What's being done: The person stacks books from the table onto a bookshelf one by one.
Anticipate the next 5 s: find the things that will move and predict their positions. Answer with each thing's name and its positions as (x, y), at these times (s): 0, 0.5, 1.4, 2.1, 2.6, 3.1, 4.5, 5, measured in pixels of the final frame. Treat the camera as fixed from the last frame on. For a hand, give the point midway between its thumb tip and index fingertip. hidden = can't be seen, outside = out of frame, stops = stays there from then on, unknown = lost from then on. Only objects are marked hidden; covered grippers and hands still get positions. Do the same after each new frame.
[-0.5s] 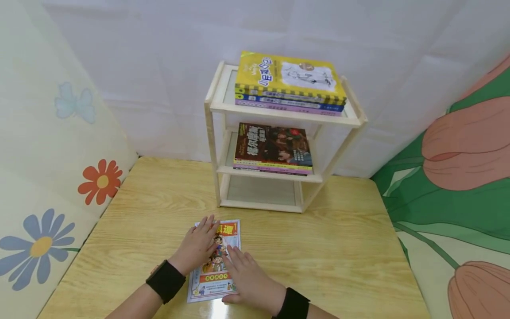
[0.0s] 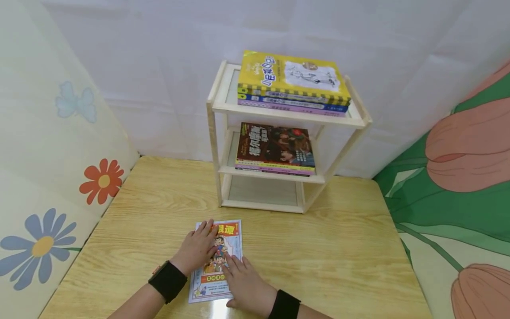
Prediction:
light blue book with cartoon cover: (217, 260) (232, 262) (242, 258) (242, 258) (244, 255) (249, 247) (293, 160) (301, 130)
left hand: (210, 238) (204, 247) (210, 271) (218, 267) (223, 265) (227, 251) (268, 167) (269, 139)
right hand: (215, 288) (228, 279) (241, 280) (243, 278) (249, 271) (265, 254) (327, 172) (329, 144)

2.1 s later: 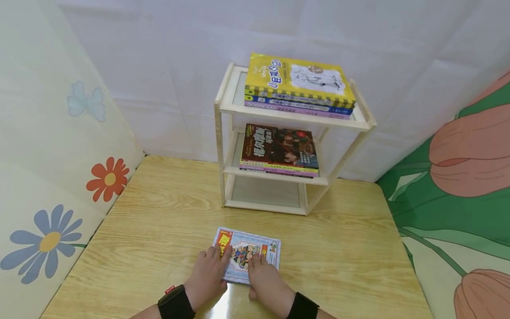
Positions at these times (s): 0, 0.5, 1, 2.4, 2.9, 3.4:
light blue book with cartoon cover: (245, 257) (248, 254) (253, 246) (306, 156) (314, 128) (308, 101)
left hand: (220, 266) (226, 265) (230, 251) (275, 166) (276, 140) (275, 110)
right hand: (245, 278) (251, 271) (268, 254) (333, 172) (335, 145) (333, 114)

